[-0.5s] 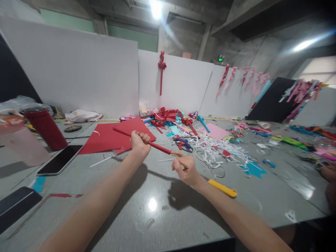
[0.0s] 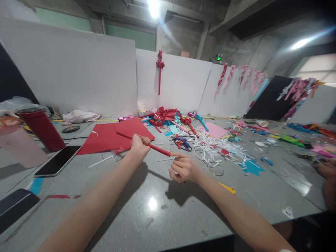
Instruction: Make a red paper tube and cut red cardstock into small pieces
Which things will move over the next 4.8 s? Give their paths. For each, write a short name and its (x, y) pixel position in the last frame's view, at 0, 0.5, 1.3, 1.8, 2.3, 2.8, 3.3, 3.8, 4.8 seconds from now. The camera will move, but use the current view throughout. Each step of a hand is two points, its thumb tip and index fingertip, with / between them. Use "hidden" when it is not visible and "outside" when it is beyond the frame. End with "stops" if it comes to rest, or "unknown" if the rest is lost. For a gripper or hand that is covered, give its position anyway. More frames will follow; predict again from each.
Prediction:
red paper tube: (145, 144) (147, 150) (163, 166) (167, 169) (163, 177) (155, 167) (154, 165) (154, 166) (124, 147)
left hand: (143, 135)/(136, 140) (157, 136)/(149, 137) (183, 149)/(175, 156) (181, 149)/(180, 157) (169, 165)/(170, 167) (155, 155)/(156, 157) (153, 153)/(153, 156) (153, 153)/(153, 155) (120, 139)/(122, 139)
right hand: (170, 169)/(177, 177) (175, 152)/(173, 156) (179, 142)/(176, 145) (182, 142)/(179, 144) (172, 150)/(169, 153) (182, 139)/(181, 143) (183, 141)/(186, 144) (190, 133)/(189, 137) (171, 154)/(170, 155)

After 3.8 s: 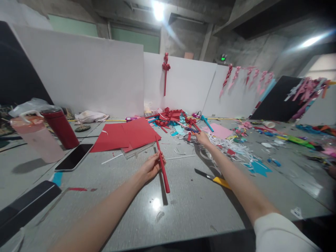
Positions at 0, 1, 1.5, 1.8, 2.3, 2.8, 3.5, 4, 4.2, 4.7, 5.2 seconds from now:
red paper tube: (162, 164) (133, 145) (136, 147) (130, 146) (135, 149) (137, 151) (139, 151) (140, 152) (141, 152) stops
thin white tape roll: hidden hidden hidden hidden hidden hidden hidden (211, 171) (214, 148) (203, 151) (192, 174)
left hand: (161, 151)/(161, 154) (129, 138)/(131, 138) (133, 139)/(135, 140) (128, 138)/(130, 139) (134, 141)/(136, 141) (137, 142)/(138, 143) (138, 143)/(140, 144) (139, 144)/(141, 144) (140, 144)/(141, 145) (141, 144)/(141, 145) (143, 144)/(143, 146)
right hand: (196, 133)/(195, 137) (178, 153)/(176, 154) (158, 141)/(153, 134) (153, 138)/(151, 128) (145, 149)/(150, 138) (174, 171)/(172, 161) (207, 161)/(208, 164) (222, 159)/(221, 160) (211, 162)/(207, 159) (201, 166)/(195, 163) (194, 182)/(194, 188)

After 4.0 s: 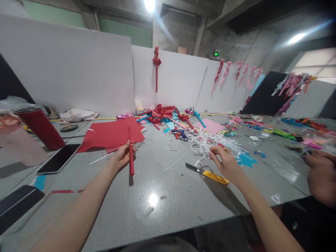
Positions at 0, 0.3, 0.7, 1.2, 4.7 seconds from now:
red paper tube: (131, 150) (131, 151) (131, 151) (133, 152) (150, 157)
thin white tape roll: (200, 166) (200, 143) (190, 147) (179, 170) hidden
left hand: (130, 142)/(131, 143) (131, 143)/(132, 143) (131, 142)/(131, 143) (134, 143)/(133, 144) (148, 145)/(149, 150)
right hand: (210, 154)/(209, 154) (197, 157)/(194, 155) (188, 162)/(181, 159) (181, 177)/(181, 183) (135, 109)/(140, 112)

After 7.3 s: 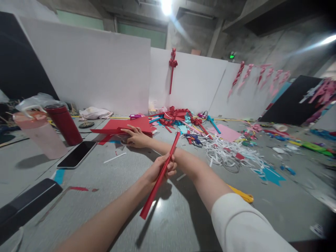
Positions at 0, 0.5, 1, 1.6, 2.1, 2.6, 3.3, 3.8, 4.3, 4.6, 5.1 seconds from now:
red paper tube: (162, 173) (166, 179) (171, 182) (172, 186) (184, 165) (191, 156) (189, 157) (185, 158) (183, 159) stops
thin white tape roll: (126, 141) (137, 130) (191, 134) (183, 164) (194, 151) (201, 147) (196, 149) (192, 151) (182, 164) (185, 160) (187, 159)
left hand: (170, 152)/(174, 160) (177, 161)/(177, 171) (184, 172)/(184, 179) (187, 177)/(180, 183) (165, 151)/(176, 161) (170, 154)/(169, 155) (168, 152)/(167, 152) (169, 154)/(161, 149) (171, 157)/(164, 153) stops
right hand: (129, 145)/(129, 144) (143, 124)/(138, 129) (188, 129)/(187, 131) (179, 163)/(177, 165) (191, 152)/(190, 154) (199, 146)/(198, 147) (195, 148)/(193, 149) (189, 159)/(188, 150) (178, 161)/(172, 157) (181, 154)/(174, 154) (182, 154)/(180, 150)

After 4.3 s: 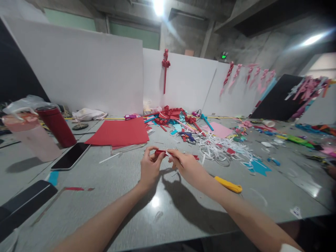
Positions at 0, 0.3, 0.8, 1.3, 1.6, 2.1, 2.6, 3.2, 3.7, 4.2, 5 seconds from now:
red paper tube: (176, 155) (173, 154) (174, 154) (175, 155) (176, 156) (179, 159) (179, 158) (181, 159) stops
thin white tape roll: (175, 160) (178, 156) (179, 154) (182, 165) (182, 168) (173, 160) stops
right hand: (171, 156)/(165, 153) (173, 150)/(168, 150) (175, 150)/(173, 146) (179, 152)/(177, 153) (170, 158)/(169, 161) (164, 152)/(163, 152) stops

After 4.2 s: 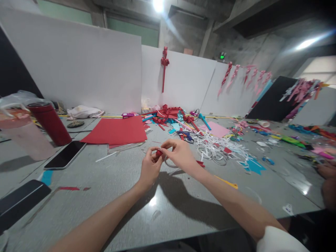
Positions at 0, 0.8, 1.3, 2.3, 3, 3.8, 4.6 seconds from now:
red paper tube: (180, 158) (179, 158) (178, 157) (177, 156) (175, 155) (173, 156) (172, 154)
left hand: (165, 154)/(160, 151) (165, 154)/(160, 152) (165, 154)/(160, 151) (165, 153)/(163, 152) (165, 153)/(163, 151) (163, 152)/(162, 152) (154, 146)/(153, 149)

